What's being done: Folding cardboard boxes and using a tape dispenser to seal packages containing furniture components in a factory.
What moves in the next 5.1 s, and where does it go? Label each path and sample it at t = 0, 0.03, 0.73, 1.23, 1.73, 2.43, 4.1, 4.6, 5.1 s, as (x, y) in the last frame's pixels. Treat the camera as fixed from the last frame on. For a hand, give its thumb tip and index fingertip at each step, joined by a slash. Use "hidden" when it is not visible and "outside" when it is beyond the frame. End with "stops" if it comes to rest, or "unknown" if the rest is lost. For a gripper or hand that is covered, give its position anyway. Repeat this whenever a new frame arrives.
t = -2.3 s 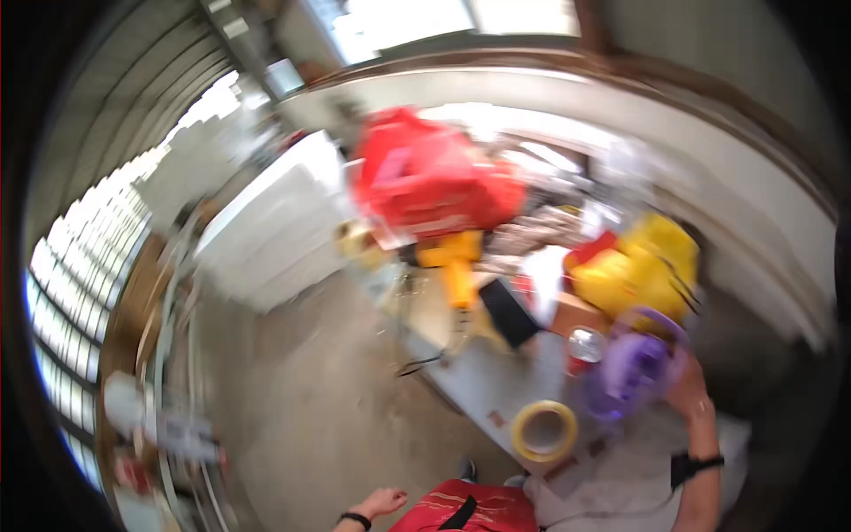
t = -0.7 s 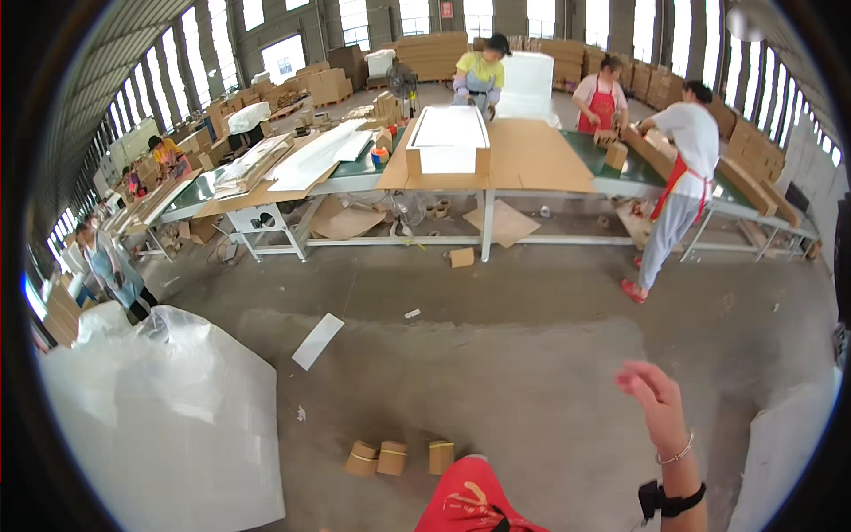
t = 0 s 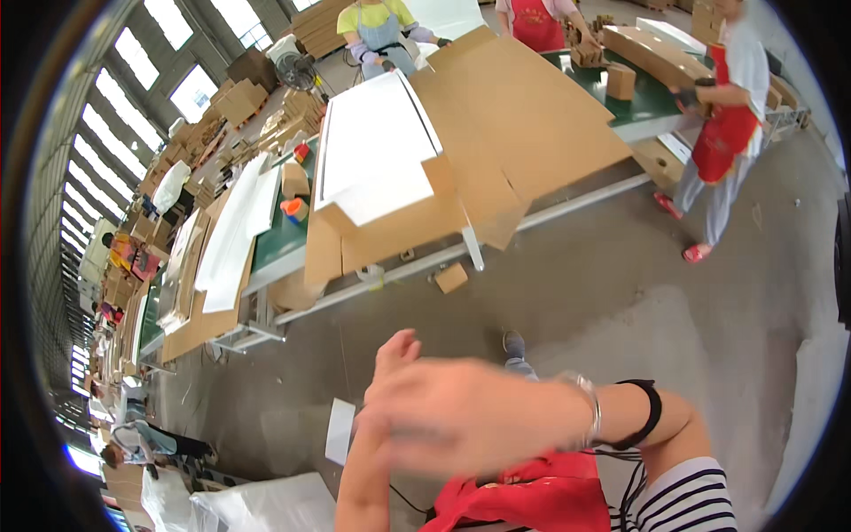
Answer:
large idmarket.com cardboard box: (479, 146) (479, 146) (491, 115) (450, 98) (380, 161) (361, 162) (344, 166) stops
left hand: (415, 359)/(411, 347) (419, 332)/(415, 318) (455, 184)/(458, 173) (408, 179)/(393, 151) (367, 234)/(354, 221) (377, 239)/(361, 221) (333, 232)/(330, 230) (337, 246)/(334, 239) (339, 236)/(340, 223)
right hand: (401, 461)/(386, 431) (410, 390)/(400, 371) (534, 175)/(539, 172) (484, 191)/(488, 186) (476, 223)/(465, 190) (345, 214)/(336, 202) (335, 214)/(335, 212) stops

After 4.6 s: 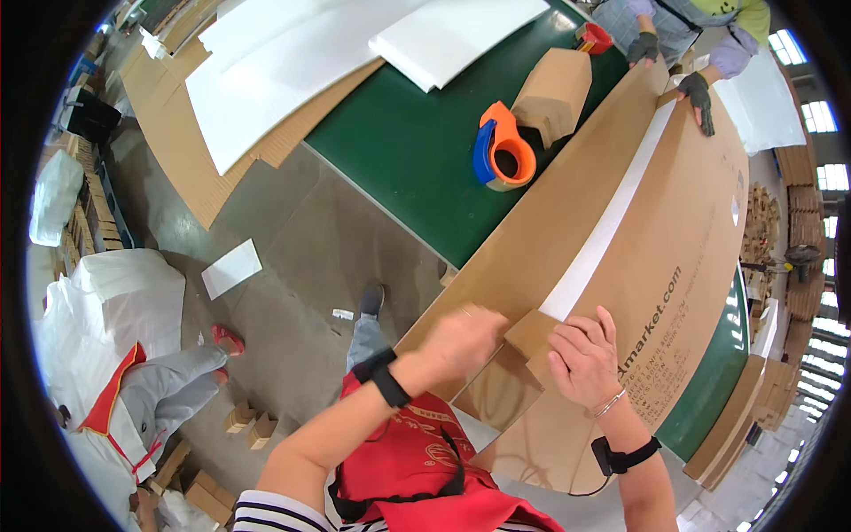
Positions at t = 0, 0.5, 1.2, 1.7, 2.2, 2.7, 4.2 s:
large idmarket.com cardboard box: (632, 273) (640, 271) (660, 277) (680, 286) (676, 296) (663, 334) (668, 311)
orange and blue tape dispenser: (503, 149) (503, 149) (503, 149) (503, 149) (477, 145) (623, 259) (558, 266)
left hand: (483, 328)/(493, 309) (511, 387)/(533, 355) (535, 342)/(539, 319) (487, 180)/(454, 185) (450, 152)/(464, 152) (633, 246)/(640, 235) (524, 266)/(557, 258)
right hand: (553, 354)/(554, 342) (554, 356)/(555, 343) (561, 329)/(611, 305) (553, 335)/(603, 307) (553, 321)/(612, 339) (556, 314)/(605, 332) (566, 289)/(617, 309)

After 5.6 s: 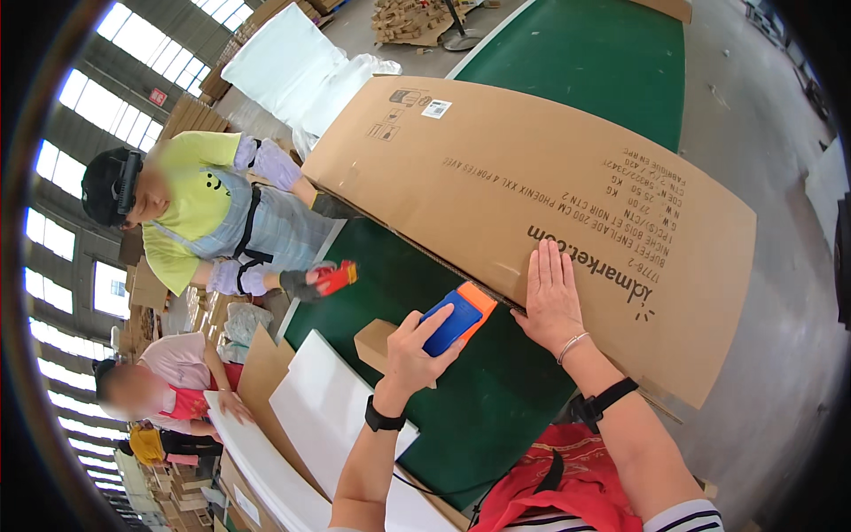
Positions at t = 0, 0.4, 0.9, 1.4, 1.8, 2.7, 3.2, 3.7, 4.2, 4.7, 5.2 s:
large idmarket.com cardboard box: (539, 206) (537, 211) (533, 211) (529, 210) (567, 220) (581, 229) (580, 229) (596, 239) (611, 223) (576, 208) (580, 205)
orange and blue tape dispenser: (455, 319) (455, 331) (432, 375) (497, 363) (507, 389) (518, 379) stops
left hand: (459, 340)/(450, 306) (463, 350)/(453, 318) (443, 394)/(434, 364) (528, 376)/(521, 347) (536, 412)/(534, 387) (589, 361)/(610, 361) (577, 379)/(591, 359) (588, 377)/(609, 344) (622, 358)/(639, 315) (651, 330)/(638, 346) (636, 371)/(631, 368)
right hand: (517, 310)/(537, 252) (519, 312)/(512, 259) unknown

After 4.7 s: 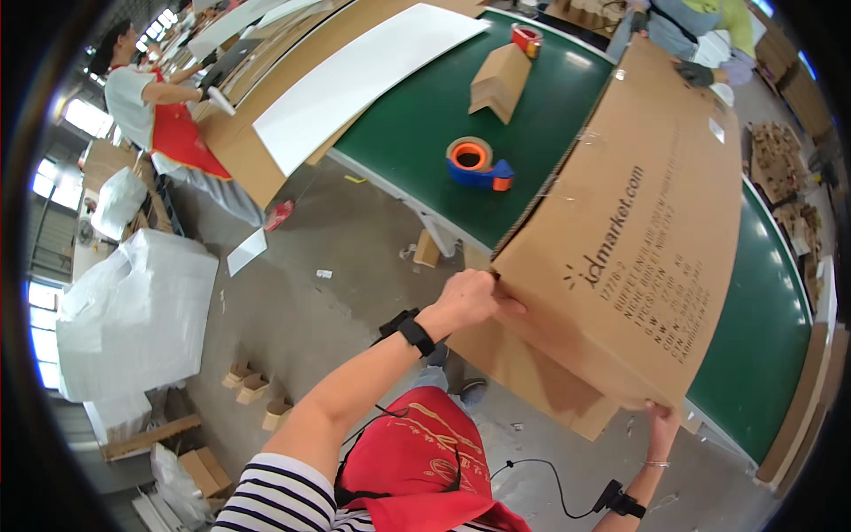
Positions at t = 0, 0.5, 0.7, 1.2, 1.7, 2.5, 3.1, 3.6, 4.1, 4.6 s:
large idmarket.com cardboard box: (632, 233) (636, 229) (626, 220) (643, 204) (643, 201) (667, 220) (670, 234) stops
orange and blue tape dispenser: (476, 164) (476, 164) (476, 164) (476, 164) (471, 166) (653, 361) (568, 429) (598, 394) (531, 413) (514, 399)
left hand: (512, 306)/(494, 296) (456, 322)/(459, 320) (483, 347)/(490, 334) (492, 287)/(515, 285) (444, 189)/(446, 180) (626, 359)/(618, 357) (533, 446)/(534, 443) (571, 406)/(570, 401) (522, 411)/(510, 418) (494, 406)/(490, 412)
right hand: (640, 407)/(658, 389) (625, 368)/(666, 340) (625, 366)/(667, 338) (615, 392)/(640, 341) (618, 385)/(631, 348) (605, 372)/(648, 323) (611, 370)/(655, 321) (612, 371)/(643, 323) (612, 373)/(628, 327) (592, 330)/(612, 294)

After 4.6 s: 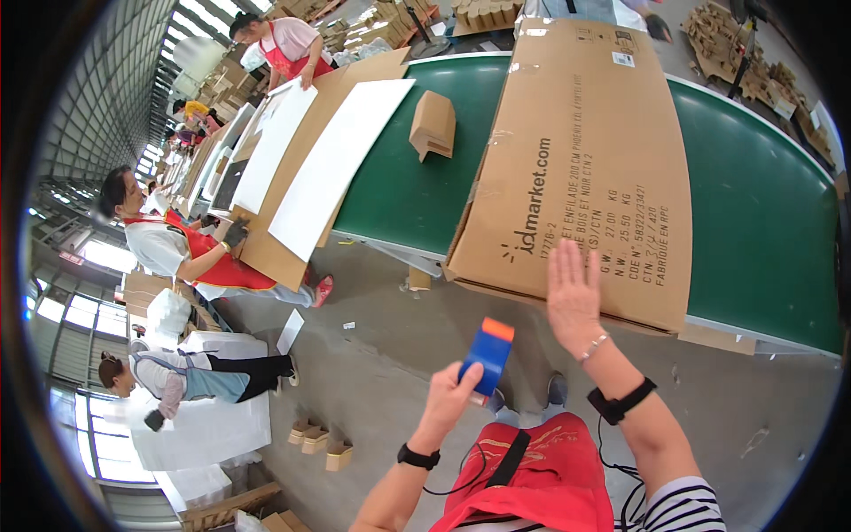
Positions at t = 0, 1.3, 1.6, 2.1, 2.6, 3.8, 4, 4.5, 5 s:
large idmarket.com cardboard box: (585, 173) (575, 175) (575, 171) (584, 178) (637, 184) (667, 214) (671, 216) (669, 225) (689, 223)
orange and blue tape dispenser: (487, 356) (476, 314) (452, 397) (514, 352) (634, 395) (695, 371) (686, 394) (664, 361) (698, 412)
left hand: (481, 369)/(486, 379) (463, 329)/(471, 332) (443, 405)/(449, 408) (517, 349)/(519, 360) (625, 409)/(625, 408) (691, 389)/(687, 388) (675, 423)/(670, 418) (665, 363)/(659, 372) (701, 422)/(697, 428)
right hand: (556, 286)/(555, 249) (526, 297)/(500, 250) (533, 301)/(503, 257) (529, 301)/(503, 263) (669, 342)/(690, 289) (702, 348)/(720, 301) (707, 347)/(711, 317) (708, 352)/(713, 318) (725, 330)/(716, 321)

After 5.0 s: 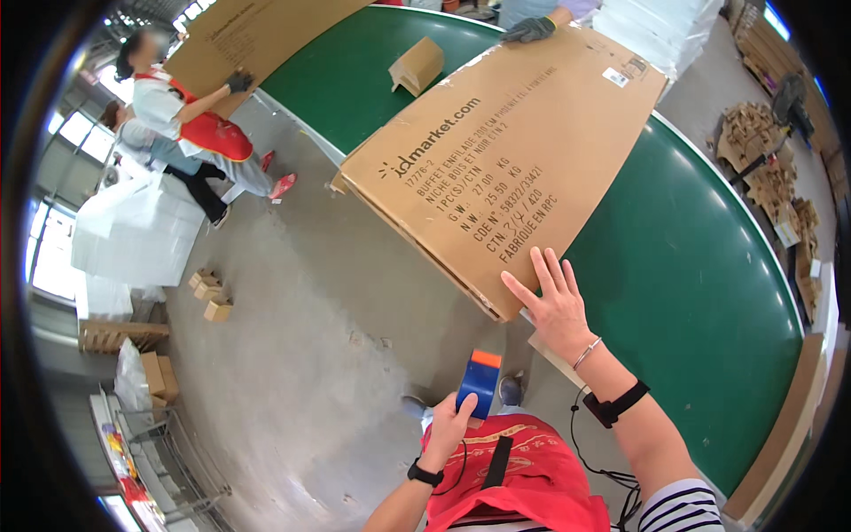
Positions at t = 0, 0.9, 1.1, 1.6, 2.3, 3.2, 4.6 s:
large idmarket.com cardboard box: (505, 160) (513, 169) (509, 178) (511, 172) (540, 177) (505, 138) (541, 173)
orange and blue tape dispenser: (479, 383) (480, 448) (499, 352) (415, 403) (304, 298) (349, 213) (331, 247)
left hand: (476, 395)/(476, 404) (476, 460)/(480, 456) (496, 365)/(503, 369) (402, 404)/(409, 403) (295, 297)/(303, 305) (328, 213)/(339, 218) (332, 243)/(324, 244)
right hand: (533, 303)/(507, 272) (508, 311)/(509, 258) (510, 307)/(514, 261) (510, 330)/(498, 330) (563, 343)/(556, 333) (381, 202)/(418, 179) (425, 263)/(411, 229)

